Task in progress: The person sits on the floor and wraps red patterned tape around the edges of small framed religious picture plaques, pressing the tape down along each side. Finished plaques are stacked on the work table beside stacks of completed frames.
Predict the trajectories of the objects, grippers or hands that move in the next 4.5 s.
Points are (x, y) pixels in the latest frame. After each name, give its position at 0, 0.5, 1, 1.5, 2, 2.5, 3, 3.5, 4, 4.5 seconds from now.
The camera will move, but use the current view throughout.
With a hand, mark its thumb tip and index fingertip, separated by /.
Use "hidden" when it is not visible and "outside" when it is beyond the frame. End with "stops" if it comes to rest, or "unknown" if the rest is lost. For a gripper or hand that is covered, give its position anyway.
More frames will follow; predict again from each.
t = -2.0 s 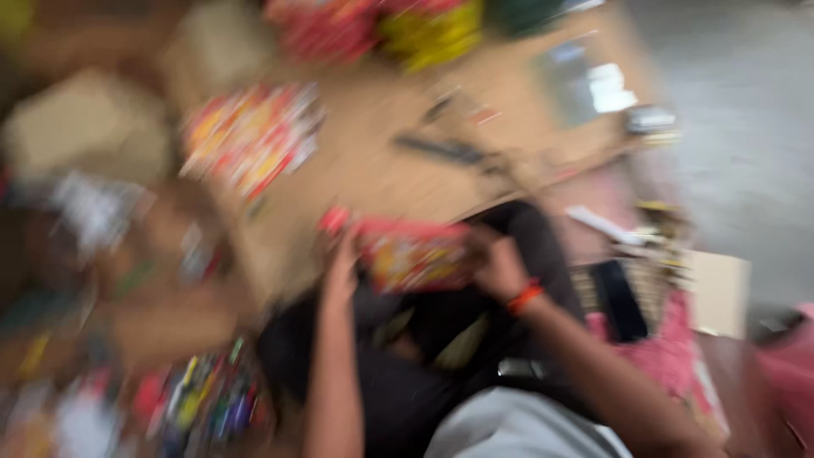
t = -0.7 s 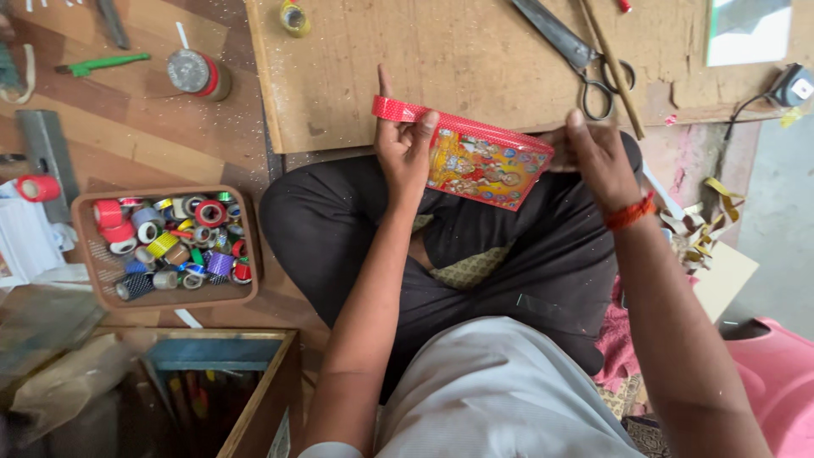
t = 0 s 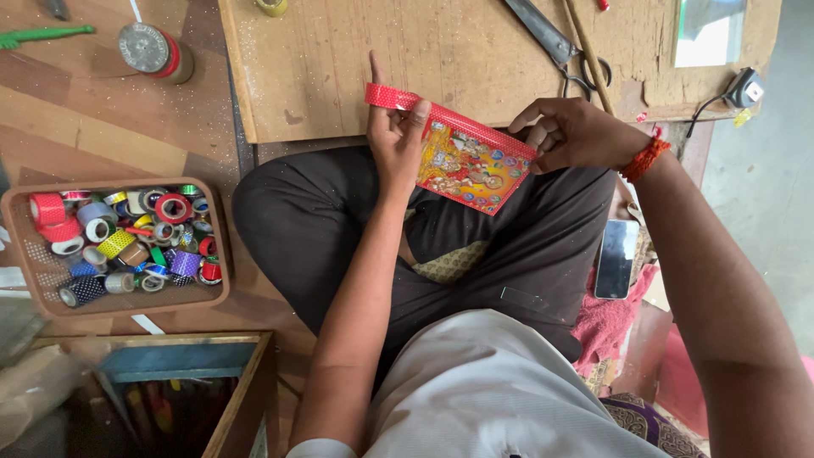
red-edged religious picture plaque: (471, 165) (470, 165) (460, 170) (465, 179) (467, 185) (498, 189) (507, 184) (499, 183) (555, 197) (506, 149)
red patterned tape roll: (380, 95) (375, 99) (352, 119) (348, 139) (363, 146) (394, 153) (403, 154) (398, 152) (487, 158) (477, 102)
left hand: (426, 102)/(374, 60) (401, 102)/(374, 62) (422, 131)/(337, 79) (409, 137)/(334, 102) (422, 147)/(346, 108) (461, 173)/(381, 113) (474, 177)/(389, 115) (465, 170)/(420, 132) (545, 162)/(528, 102) (517, 138)/(525, 87)
right hand: (535, 169)/(512, 135) (420, 122)/(433, 100) (447, 133)/(465, 135) (430, 189)/(418, 136) (507, 210)/(516, 164) (466, 193)/(467, 159) (487, 183)/(484, 159) (553, 202)/(562, 198) (599, 239)/(589, 214) (519, 203)/(530, 167)

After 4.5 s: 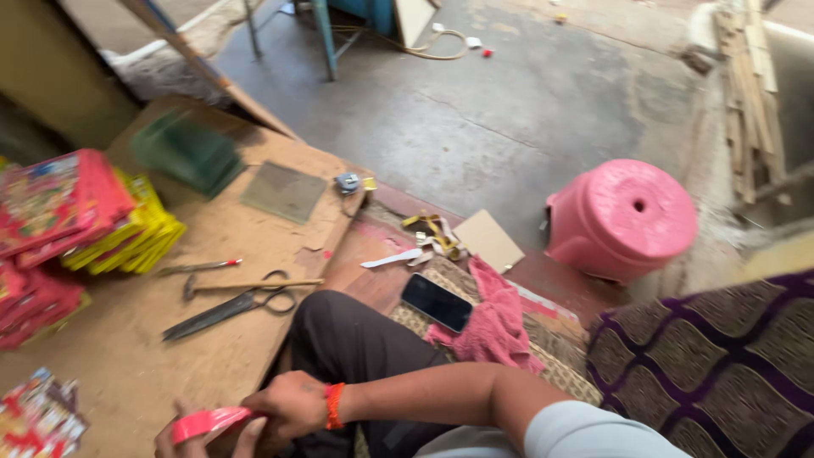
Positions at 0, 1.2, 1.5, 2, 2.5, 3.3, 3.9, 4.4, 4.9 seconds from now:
red-edged religious picture plaque: (232, 422) (223, 449) (228, 445) (225, 452) outside (232, 457) outside outside outside
red patterned tape roll: (191, 426) outside outside outside outside outside outside outside outside
left hand: (250, 390)/(210, 379) (160, 453)/outside (164, 452)/outside outside outside outside outside outside outside
right hand: (265, 440)/(245, 418) (247, 427)/(236, 413) (232, 382)/(236, 381) (247, 409)/(215, 401) outside/(182, 442) (345, 400)/(322, 380) outside outside outside

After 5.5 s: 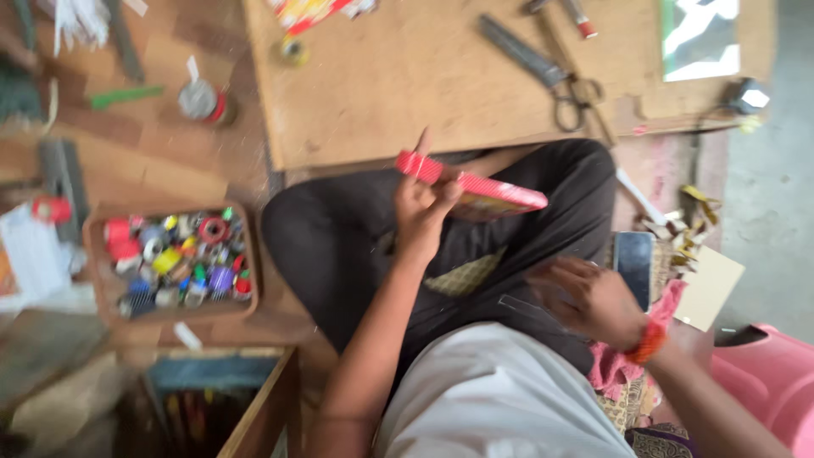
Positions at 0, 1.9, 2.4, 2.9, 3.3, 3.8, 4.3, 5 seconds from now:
red-edged religious picture plaque: (490, 198) hidden hidden (508, 207) (467, 178) (499, 194) (426, 67) outside
red patterned tape roll: (413, 164) hidden hidden hidden (430, 163) (442, 141) (300, 134) (328, 98)
right hand: (546, 296)/(533, 277) (525, 194)/(520, 177) (588, 225)/(592, 215) (582, 225)/(574, 225) (557, 203)/(552, 202) (594, 256)/(592, 240) (486, 102)/(481, 90) outside

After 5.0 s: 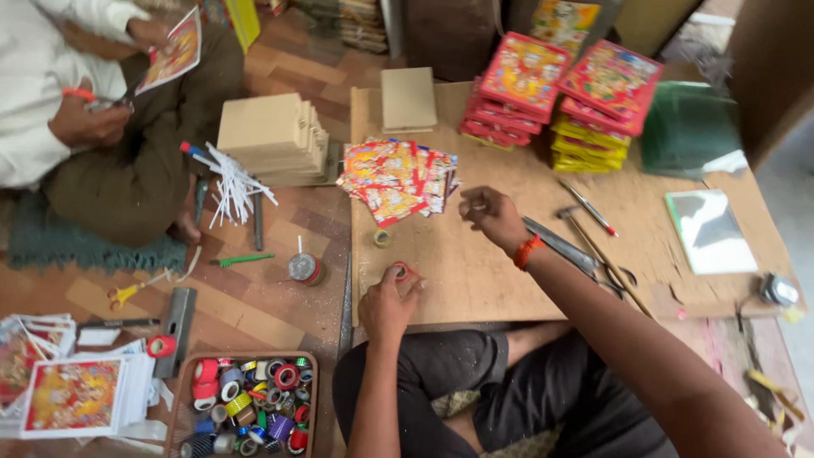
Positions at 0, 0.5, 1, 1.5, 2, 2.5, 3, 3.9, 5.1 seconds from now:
brown cardboard backing board: (408, 97) (401, 96) (427, 156) (494, 270) (494, 273) (494, 273) (494, 273) hidden hidden
colourful religious picture print: (374, 165) (374, 165) (374, 165) (374, 165) (369, 165) (331, 178) (453, 256) (490, 269) (491, 269)
clear glass pane: (711, 232) (711, 232) (711, 232) (711, 232) (711, 232) (701, 231) (702, 233) (702, 234) (493, 268)
left hand: (423, 283)/(399, 271) (358, 261)/(360, 255) (354, 265)/(355, 258) (377, 246)/(363, 239) (352, 178)/(338, 178) (303, 187)/(304, 182) (493, 224)/(516, 219) (504, 297)/(484, 265) (468, 296)/(467, 271)
right hand: (461, 208)/(460, 193) (389, 107)/(399, 116) (446, 167)/(453, 154) (556, 263)/(554, 239) (661, 248)/(694, 236) (659, 266)/(701, 243) (677, 282)/(713, 247) (694, 275)/(717, 232) (536, 300)/(534, 287)

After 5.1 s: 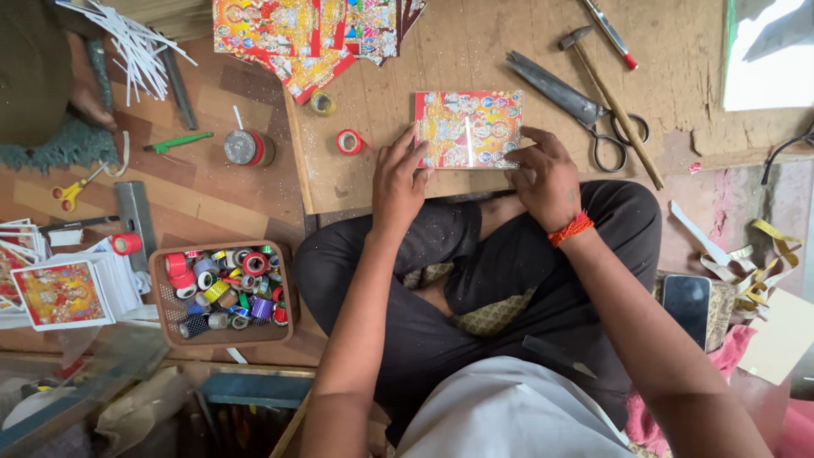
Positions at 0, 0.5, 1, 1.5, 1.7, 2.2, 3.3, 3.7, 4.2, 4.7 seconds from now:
colourful religious picture print: (468, 130) (468, 130) (469, 130) (469, 130) (469, 130) (467, 157) (468, 157) (466, 157) (468, 156) (471, 148)
clear glass pane: (468, 130) (468, 130) (469, 130) (469, 130) (470, 130) (467, 156) (468, 156) (466, 157) (468, 156) (471, 148)
left hand: (429, 174)/(426, 144) (430, 173)/(424, 149) (428, 171)/(424, 145) (423, 167)/(422, 138) (422, 166)/(422, 137) (415, 177)/(421, 155) (415, 179)/(422, 161) (419, 182)/(422, 168) (428, 184)/(422, 166) (428, 173)/(421, 157)
right hand: (511, 174)/(509, 158) (512, 179)/(506, 135) (512, 179)/(506, 129) (513, 178)/(512, 135) (513, 178)/(511, 134) (504, 214)/(507, 174) (501, 214)/(499, 163) (502, 216)/(495, 167) (519, 186)/(507, 159) (520, 184)/(508, 158)

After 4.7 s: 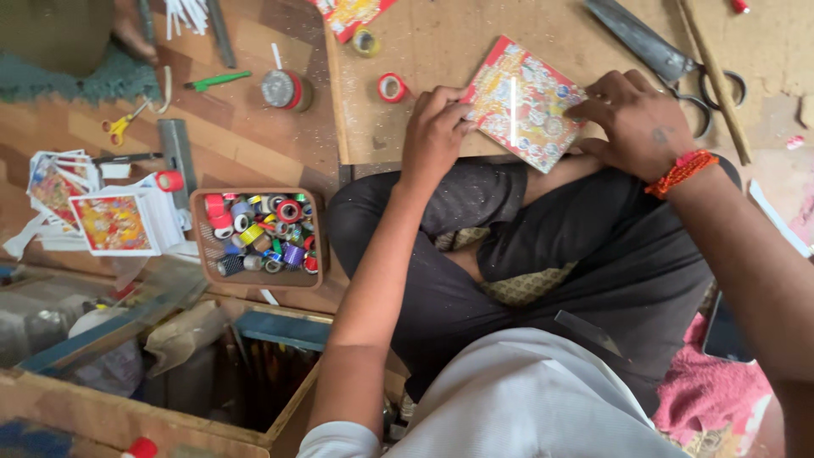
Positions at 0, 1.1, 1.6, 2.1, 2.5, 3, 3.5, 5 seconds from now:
red patterned tape roll: (392, 88) hidden hidden hidden (561, 275) (519, 221) (564, 194) (564, 188)
colourful religious picture print: (524, 103) (542, 102) (538, 103) stops
clear glass pane: (524, 103) (542, 102) (538, 103) stops
right hand: (579, 146)/(569, 115) (644, 201)/(667, 147) (671, 299)/(670, 275) (626, 333)/(636, 308) (585, 307)/(606, 305) (524, 235)/(525, 221) (558, 204)/(558, 183) (557, 198)/(549, 169)

